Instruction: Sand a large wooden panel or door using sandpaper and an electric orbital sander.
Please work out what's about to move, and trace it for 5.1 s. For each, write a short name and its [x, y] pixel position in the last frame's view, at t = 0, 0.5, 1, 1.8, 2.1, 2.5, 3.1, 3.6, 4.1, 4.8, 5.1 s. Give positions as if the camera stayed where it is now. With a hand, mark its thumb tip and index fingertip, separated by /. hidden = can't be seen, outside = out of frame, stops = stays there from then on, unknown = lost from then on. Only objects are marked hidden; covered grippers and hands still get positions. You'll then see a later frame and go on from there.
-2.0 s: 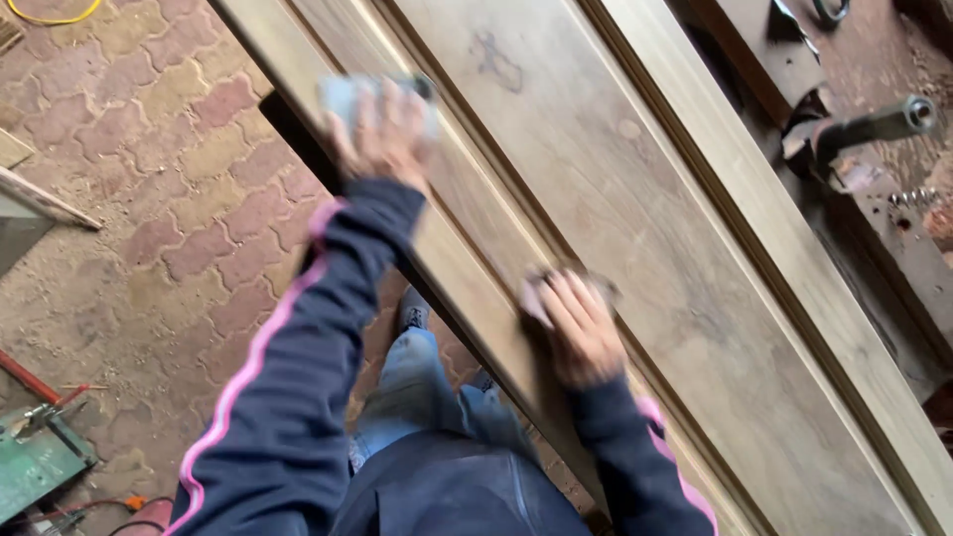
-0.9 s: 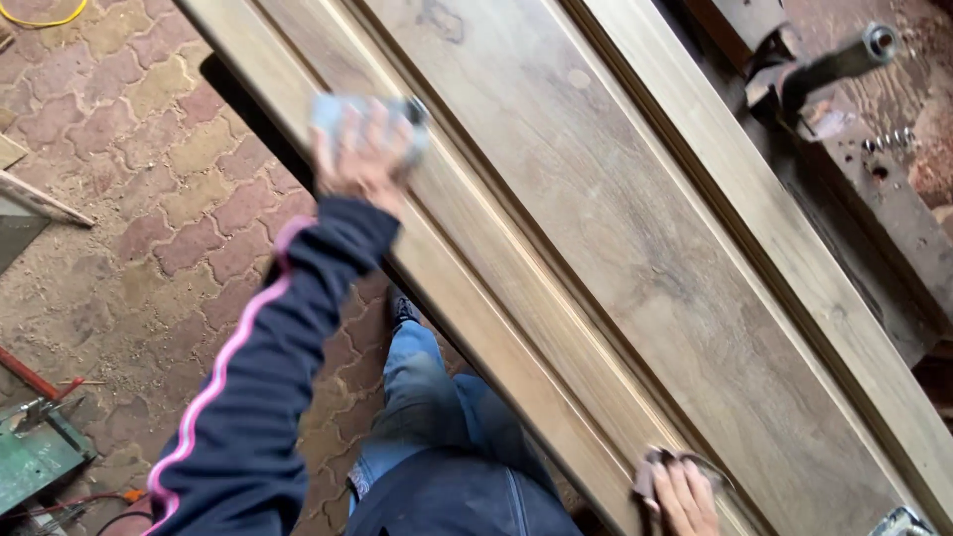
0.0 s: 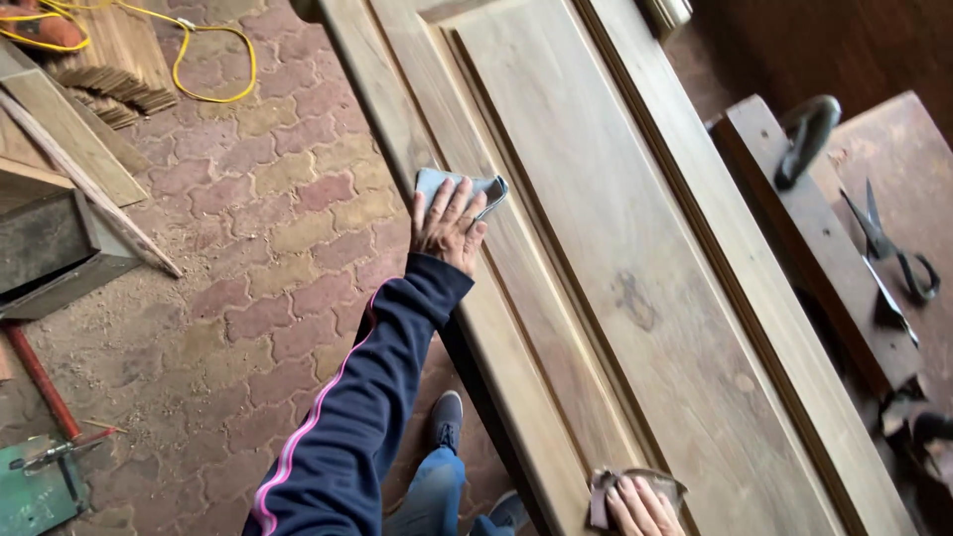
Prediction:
blue-grey folded sandpaper: [459, 194] [400, 146] [356, 113] [375, 112] [426, 132] [540, 361] outside outside outside outside outside
brown folded sandpaper: [636, 494] [490, 213] [418, 74] [596, 387] [518, 245] outside outside outside outside outside outside
left hand: [480, 223]/[477, 192] [428, 165]/[416, 138] [376, 135]/[359, 102] [406, 132]/[392, 101] [452, 166]/[455, 137] [537, 401]/[571, 369] outside outside outside outside outside
right hand: [620, 510]/[611, 480] [481, 250]/[470, 219] [414, 119]/[397, 85] [588, 404]/[573, 367] [504, 292]/[495, 245] outside outside outside outside outside outside

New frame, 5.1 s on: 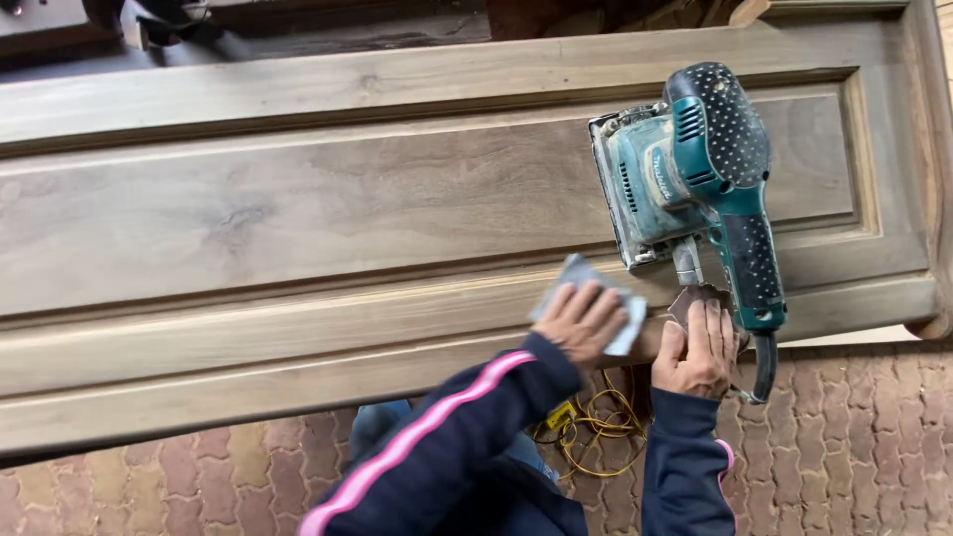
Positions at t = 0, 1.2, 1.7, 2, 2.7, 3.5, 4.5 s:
blue-grey folded sandpaper: [591, 304] outside outside outside outside outside [600, 313]
brown folded sandpaper: [700, 311] [262, 367] [62, 406] [300, 376] [446, 381] [624, 324] [682, 307]
left hand: [587, 343]/[612, 310] [30, 375]/outside [25, 372]/outside [26, 374]/outside [66, 365]/[13, 340] [65, 380]/[14, 358] [594, 352]/[615, 319]
right hand: [673, 322]/[698, 302] [280, 420]/[247, 386] [108, 456]/[62, 429] [307, 430]/[283, 394] [434, 430]/[422, 392] [577, 347]/[595, 317] [680, 335]/[686, 307]

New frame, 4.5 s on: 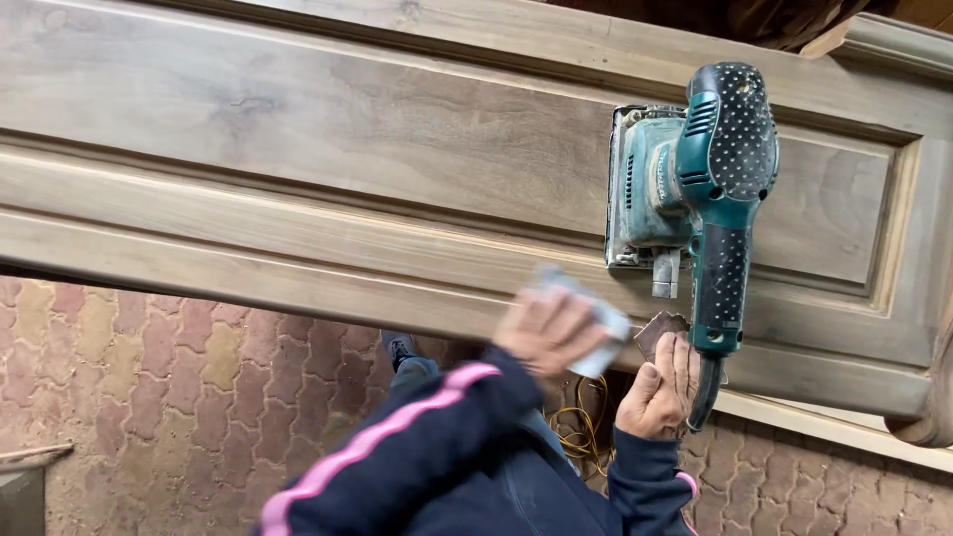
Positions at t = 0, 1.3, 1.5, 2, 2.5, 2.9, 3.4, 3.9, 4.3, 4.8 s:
blue-grey folded sandpaper: [578, 319] [561, 331] [431, 284] [443, 306] [384, 273] [356, 264] [357, 266] [354, 264] [384, 285] [528, 317]
brown folded sandpaper: [664, 335] [680, 338] [681, 338] [682, 338] [621, 333] [599, 324] [550, 330] [655, 332] [617, 326] [884, 528]
left hand: [563, 358]/[589, 328] [550, 363]/[576, 336] [455, 323]/[466, 284] [469, 340]/[482, 305] [407, 304]/[423, 274] [370, 299]/[384, 265] [367, 303]/[385, 264] [364, 304]/[382, 264] [391, 315]/[419, 287] [531, 349]/[570, 332]
right hand: [653, 363]/[670, 337] [662, 364]/[681, 338] [656, 361]/[677, 342] [654, 362]/[679, 339] [587, 363]/[600, 330] [584, 347]/[593, 328] [548, 345]/[550, 326] [621, 340]/[627, 324] [580, 338]/[585, 321] outside/[857, 521]

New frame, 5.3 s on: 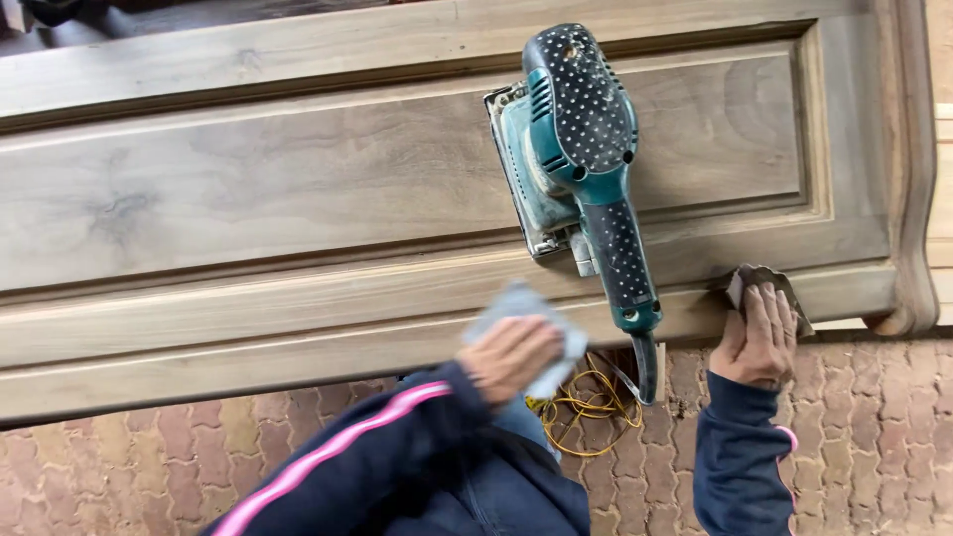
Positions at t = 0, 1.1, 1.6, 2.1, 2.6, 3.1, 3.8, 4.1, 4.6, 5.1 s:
blue-grey folded sandpaper: [527, 337] [580, 331] [262, 353] [392, 368] [487, 420] [603, 335] [602, 302] [650, 286] [650, 291] [701, 284]
brown folded sandpaper: [767, 296] [759, 285] [785, 228] [793, 171] stops
teal electric orbital sander: [569, 156] [569, 156] [569, 156] [601, 150] [667, 54] stops
left hand: [529, 367]/[557, 341] [581, 346]/[596, 322] [287, 374]/[275, 348] [399, 381]/[389, 359] [500, 434]/[481, 417] [651, 347]/[633, 318] [601, 335]/[582, 310] [628, 324]/[604, 300] [640, 330]/[622, 303] [690, 320]/[674, 291]
right hand: [738, 306]/[753, 288] [729, 301]/[743, 285] [773, 278]/[774, 257] [627, 265]/[657, 190] [797, 102]/[766, 34] [643, 337]/[611, 309] [625, 310]/[599, 299] [655, 300]/[629, 291] [671, 337]/[648, 317] [723, 310]/[695, 291]

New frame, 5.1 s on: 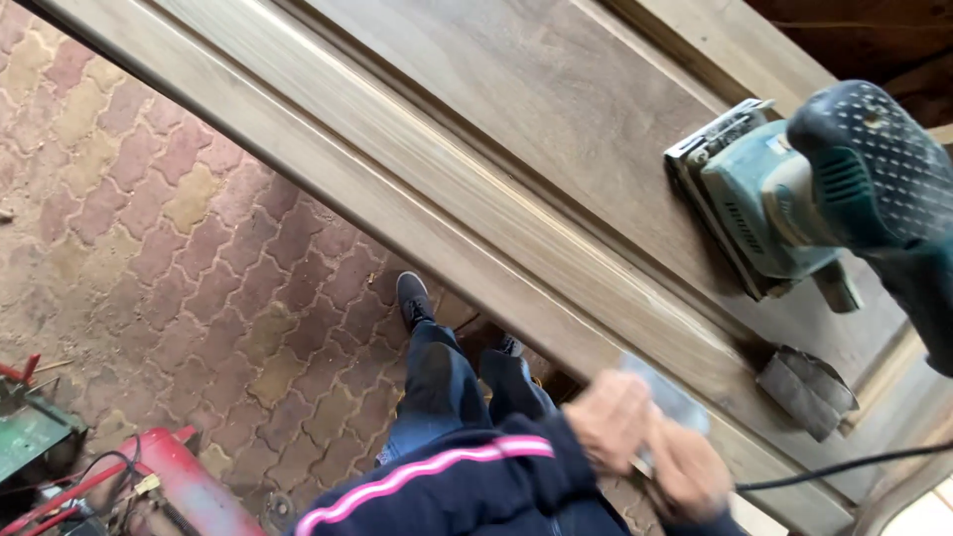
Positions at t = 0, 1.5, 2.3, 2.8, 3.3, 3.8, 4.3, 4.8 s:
blue-grey folded sandpaper: [655, 405] [649, 372] [696, 415] [641, 355] [700, 407] [704, 427] [672, 417] [725, 447]
left hand: [623, 424]/[633, 387] [588, 366]/[594, 340] [660, 444]/[675, 423] [630, 414]/[648, 391] [659, 443]/[681, 425] [654, 463]/[678, 443] [551, 352]/[566, 312] [470, 291]/[453, 232]
right hand: [651, 444]/[643, 409] [624, 403]/[630, 367] [656, 433]/[679, 407] [607, 382]/[632, 345] [690, 455]/[705, 420] [679, 468]/[701, 433] [655, 446]/[668, 406] [717, 486]/[711, 432]

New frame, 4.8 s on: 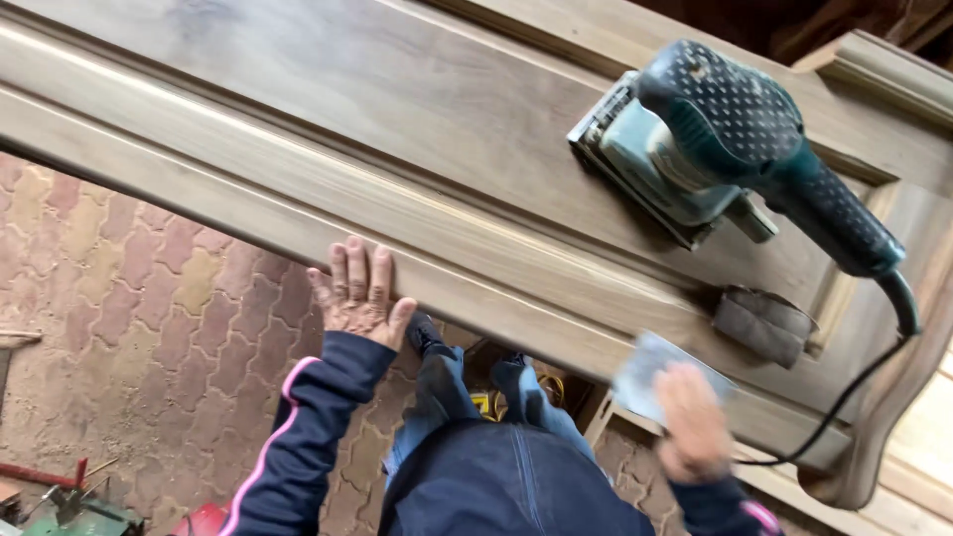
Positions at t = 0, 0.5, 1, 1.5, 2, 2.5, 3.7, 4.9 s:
blue-grey folded sandpaper: [669, 383] [475, 327] [285, 248] [260, 222] [254, 213] [236, 208] [227, 208] [236, 203]
brown folded sandpaper: [762, 325] [762, 325] [666, 360] [423, 302] [494, 305] [463, 285] [594, 304] [344, 231]
left hand: [411, 300]/[378, 251] [502, 352]/[503, 309] [323, 271]/[316, 228] [285, 275]/[288, 211] [283, 277]/[286, 207] [280, 271]/[273, 202] [262, 263]/[261, 201] [258, 251]/[269, 195]
right hand: [671, 419]/[653, 372] [591, 365]/[595, 334] [677, 374]/[686, 355] [438, 319]/[446, 296] [477, 312]/[476, 301] [409, 302]/[416, 270] [547, 295]/[550, 288] [372, 248]/[375, 221]

